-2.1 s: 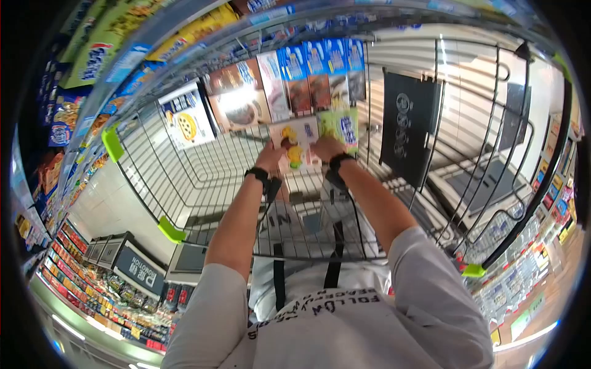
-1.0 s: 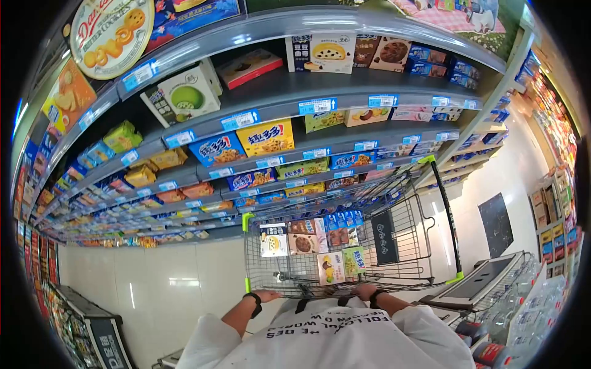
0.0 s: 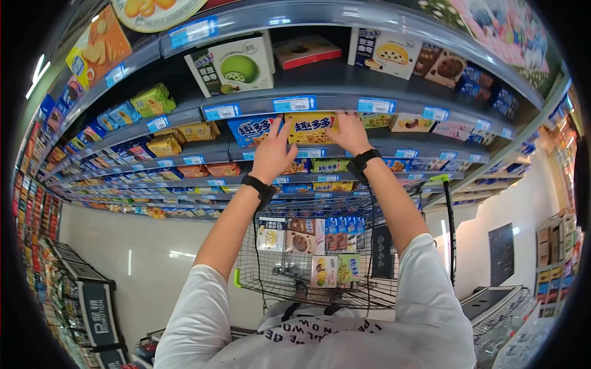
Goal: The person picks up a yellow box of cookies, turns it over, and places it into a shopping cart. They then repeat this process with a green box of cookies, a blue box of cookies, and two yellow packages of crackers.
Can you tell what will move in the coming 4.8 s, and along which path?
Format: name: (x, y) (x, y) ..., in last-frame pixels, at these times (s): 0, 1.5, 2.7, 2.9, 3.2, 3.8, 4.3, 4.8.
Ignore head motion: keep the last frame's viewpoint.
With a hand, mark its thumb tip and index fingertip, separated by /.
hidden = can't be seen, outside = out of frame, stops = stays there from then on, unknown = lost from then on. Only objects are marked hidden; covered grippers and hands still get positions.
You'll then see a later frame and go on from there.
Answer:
yellow cookie box: (310, 128) (359, 243) (359, 281) (361, 283) (363, 281) (362, 274) stops
left hand: (293, 146)/(289, 122) (352, 274)/(327, 245) (337, 298)/(334, 277) (345, 304)/(341, 279) (347, 307)/(343, 283) (345, 314)/(337, 286) stops
right hand: (329, 129)/(335, 115) (414, 269)/(411, 249) (420, 283)/(408, 270) (422, 280)/(405, 269) (420, 280)/(410, 266) (407, 297)/(409, 270) stops

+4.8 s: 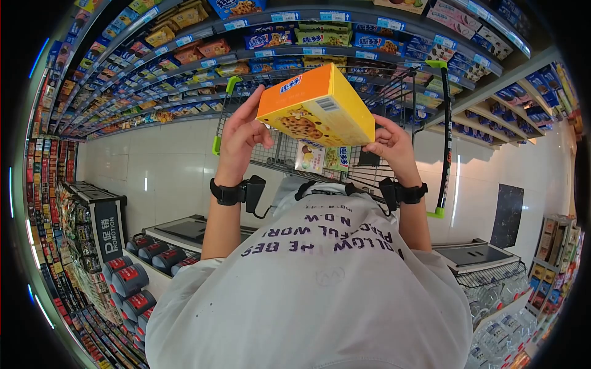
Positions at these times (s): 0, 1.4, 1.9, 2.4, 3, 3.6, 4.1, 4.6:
yellow cookie box: (316, 107) (319, 128) (312, 127) (313, 123) (310, 128) (319, 122) (318, 123) (318, 127)
left hand: (257, 121)/(262, 91) (261, 117)/(265, 100) (266, 119)/(266, 94) (273, 122)/(268, 100) (252, 111)/(265, 105) (267, 116)/(274, 115) (269, 118)/(273, 116) (275, 116)/(275, 100)
right hand: (366, 146)/(369, 116) (378, 135)/(359, 140) (375, 129)/(357, 151) (368, 128)/(356, 129) (366, 132)/(354, 146) (373, 125)/(359, 155) (370, 128)/(357, 156) (370, 126)/(355, 144)

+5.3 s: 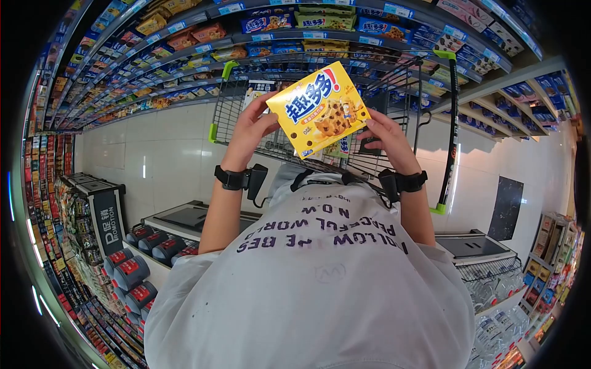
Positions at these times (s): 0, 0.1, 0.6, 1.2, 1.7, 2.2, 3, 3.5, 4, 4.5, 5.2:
yellow cookie box: (318, 110) (315, 110) (289, 123) (276, 78) (274, 127) (281, 123) (282, 136) (281, 130) (282, 123) (281, 134) (269, 132)
left hand: (276, 114)/(277, 94) (274, 119)/(276, 94) (253, 115)/(248, 102) (246, 69)/(248, 71) (264, 123)/(260, 130) (267, 110)/(267, 110) (277, 128)/(275, 128) (274, 121)/(271, 121) (272, 115)/(269, 122) (276, 130)/(276, 128) (242, 136)/(239, 139)
right hand: (369, 121)/(363, 110) (367, 123)/(362, 107) (341, 119)/(322, 104) (298, 76)/(300, 68) (285, 125)/(286, 120) (290, 136)/(297, 133) (289, 147)/(293, 149) (290, 130)/(296, 134) (295, 124)/(295, 128) (291, 146)/(294, 140) (327, 170)/(330, 166)

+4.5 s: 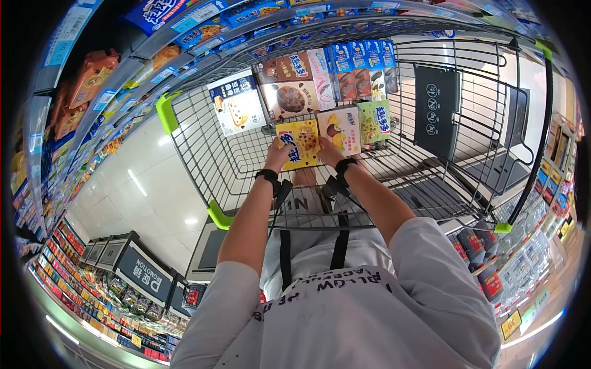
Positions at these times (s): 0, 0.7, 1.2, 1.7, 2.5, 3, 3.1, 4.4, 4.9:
yellow cookie box: (298, 144) (283, 150) stops
green and white matcha cookie box: hidden hidden hidden hidden hidden hidden hidden (466, 311) (475, 301)
left hand: (292, 147)/(286, 137) (262, 204)/(257, 201) (276, 227)/(264, 215) (162, 244)/(169, 232) unknown
right hand: (318, 152)/(316, 139) (401, 212)/(396, 191) (415, 223)/(410, 213) (477, 234)/(472, 225) unknown

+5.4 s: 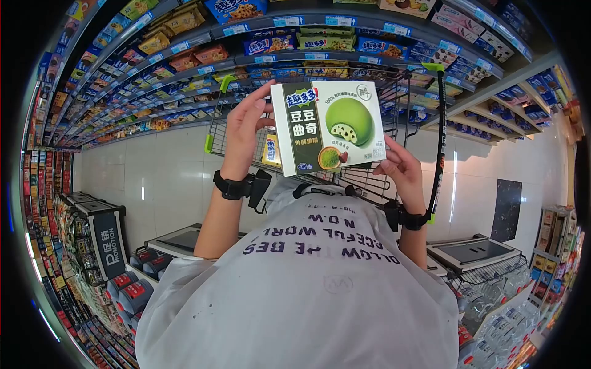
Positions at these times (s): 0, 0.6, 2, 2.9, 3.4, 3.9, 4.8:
green and white matcha cookie box: (328, 127) (321, 131) (336, 136) (331, 133) (334, 121) (323, 125) (342, 118)
left hand: (262, 100)/(274, 84) (271, 106)/(273, 90) (297, 111)/(306, 94) (276, 109)/(282, 91) (272, 116)/(279, 104) (275, 123)/(275, 100) (291, 106)/(293, 95)
right hand: (383, 162)/(384, 135) (383, 152)/(372, 140) (393, 159)/(394, 143) (394, 167)/(400, 149) (389, 171)/(395, 167) (387, 159)/(385, 146) (396, 155)/(388, 149)

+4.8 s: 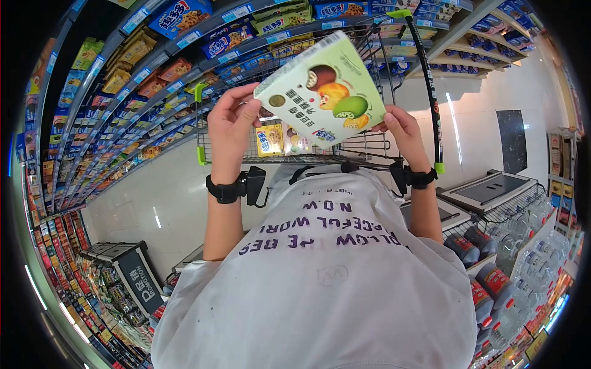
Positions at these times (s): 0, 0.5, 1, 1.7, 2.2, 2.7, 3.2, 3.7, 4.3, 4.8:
green and white matcha cookie box: (320, 91) (266, 103) (234, 119) (230, 117) (229, 123) (227, 127) (224, 121) (199, 107) (239, 130) (241, 136)
left hand: (257, 99)/(257, 86) (209, 99)/(215, 101) (197, 103)/(208, 98) (188, 113)/(202, 108) (194, 110)/(206, 101) (199, 113)/(211, 110) (189, 115)/(203, 116) (161, 105)/(174, 103) (222, 117)/(218, 117) (251, 139)/(246, 144)
right hand: (385, 114)/(375, 110) (336, 104)/(331, 120) (272, 128)/(278, 146) (280, 114)/(276, 141) (266, 128)/(258, 152) (248, 143)/(246, 165) (261, 126)/(261, 139) (236, 117)/(240, 122) (252, 132)/(255, 132) (252, 139)/(260, 141)

